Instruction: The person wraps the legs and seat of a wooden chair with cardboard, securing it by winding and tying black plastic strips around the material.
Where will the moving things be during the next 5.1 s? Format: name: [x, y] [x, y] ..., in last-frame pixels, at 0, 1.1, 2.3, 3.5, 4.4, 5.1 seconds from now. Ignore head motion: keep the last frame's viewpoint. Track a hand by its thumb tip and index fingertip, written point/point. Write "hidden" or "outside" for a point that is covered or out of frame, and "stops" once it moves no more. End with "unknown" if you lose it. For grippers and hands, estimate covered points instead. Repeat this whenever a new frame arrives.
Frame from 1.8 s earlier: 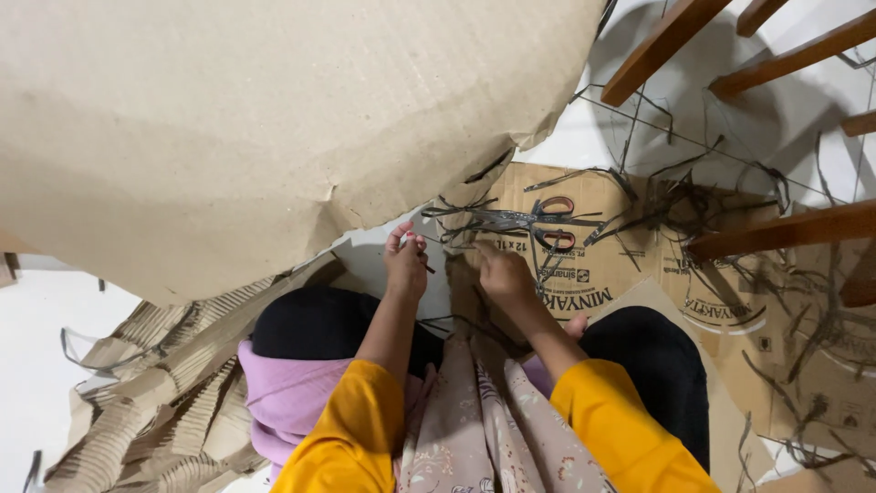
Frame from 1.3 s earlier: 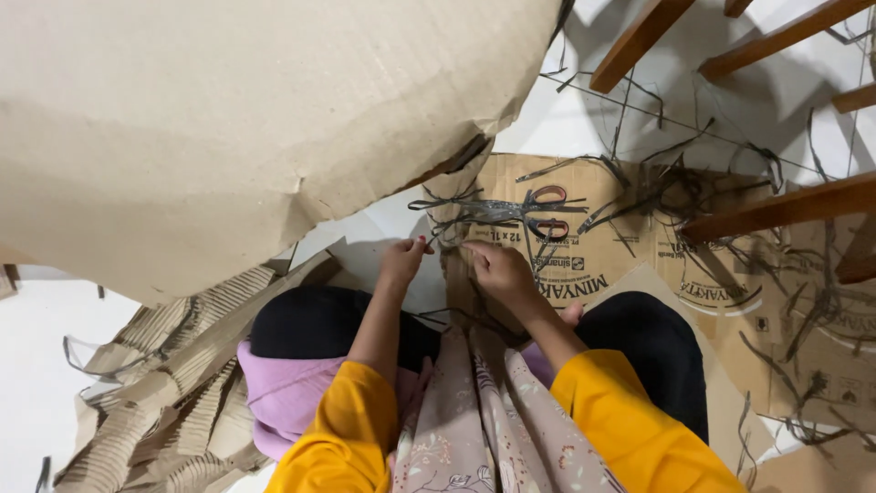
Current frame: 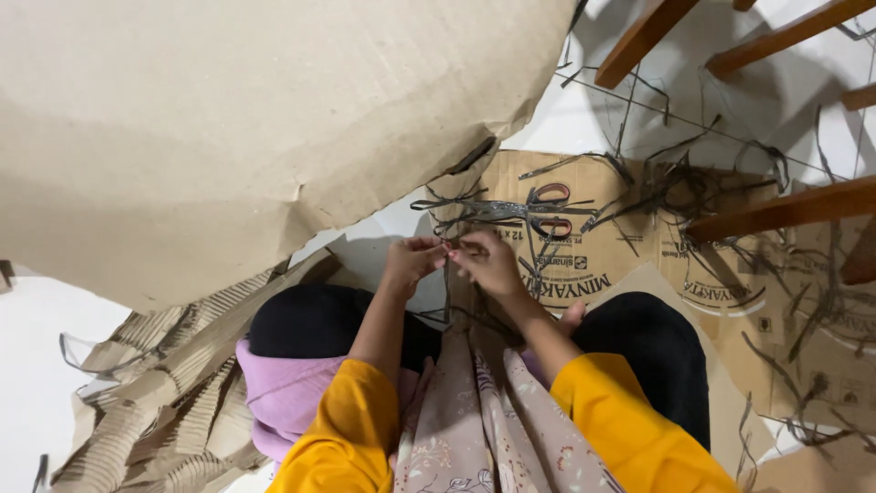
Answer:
left hand: [451, 249]/[444, 245] [452, 253]/[441, 250] [441, 253]/[444, 250] [470, 329]/[472, 333] [534, 365]/[529, 345] [510, 364]/[505, 348]
right hand: [455, 255]/[466, 239] [453, 249]/[455, 241] [455, 254]/[459, 243] [557, 292]/[561, 287] [535, 263]/[541, 256] [553, 257]/[548, 274]

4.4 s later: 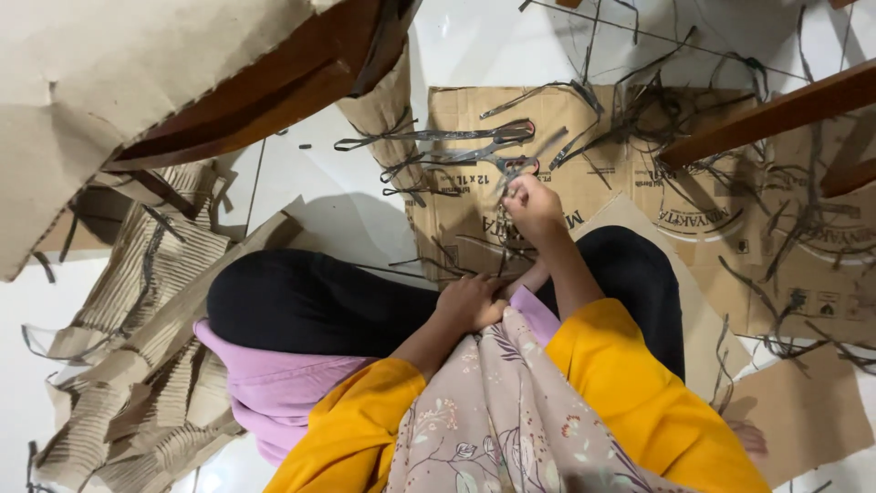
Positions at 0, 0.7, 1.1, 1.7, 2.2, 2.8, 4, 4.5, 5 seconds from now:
wooden chair wrapped in cardboard: [192, 75] [192, 75] [192, 75] [192, 75] outside outside outside outside outside
left hand: [505, 303]/[502, 284] [481, 304]/[477, 289] [437, 284]/[445, 273] [369, 276]/[384, 271] [339, 267]/[354, 264] [335, 244]/[344, 237] [206, 267]/[209, 260] [233, 296]/[183, 280] [226, 293]/[188, 284]
right hand: [502, 201]/[508, 193] [509, 188]/[507, 206] [508, 190]/[503, 186] [388, 159]/[396, 135] [374, 159]/[413, 125] [389, 130]/[427, 94] [408, 123]/[430, 130] [162, 264]/[161, 257] [24, 259]/outside

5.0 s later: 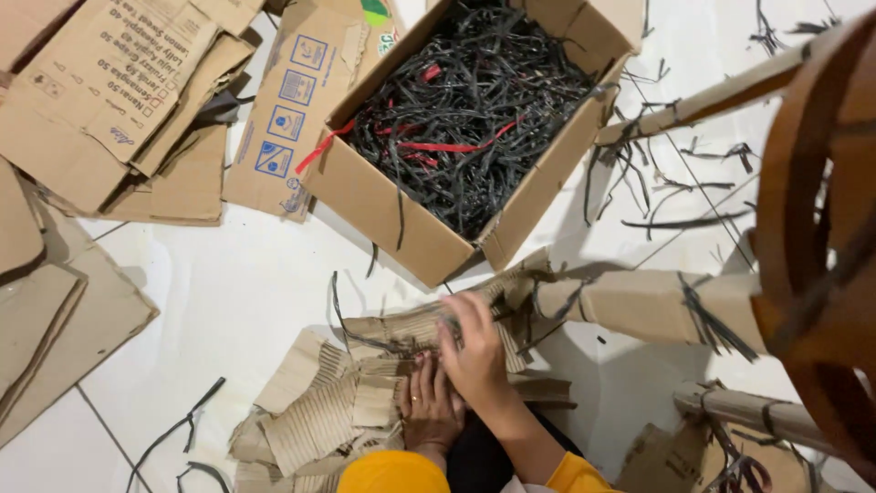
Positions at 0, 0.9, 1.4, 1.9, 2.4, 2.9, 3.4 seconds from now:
wooden chair wrapped in cardboard: [808, 233] [808, 233] [851, 263] outside outside outside outside
cardboard box of black strips: [465, 123] [429, 187] [425, 169] stops
right hand: [442, 319]/[442, 295] [444, 351]/[439, 343] [528, 292]/[561, 277] [559, 287]/[577, 279] [607, 287]/[624, 280] [602, 295]/[626, 290] [560, 339]/[565, 338]

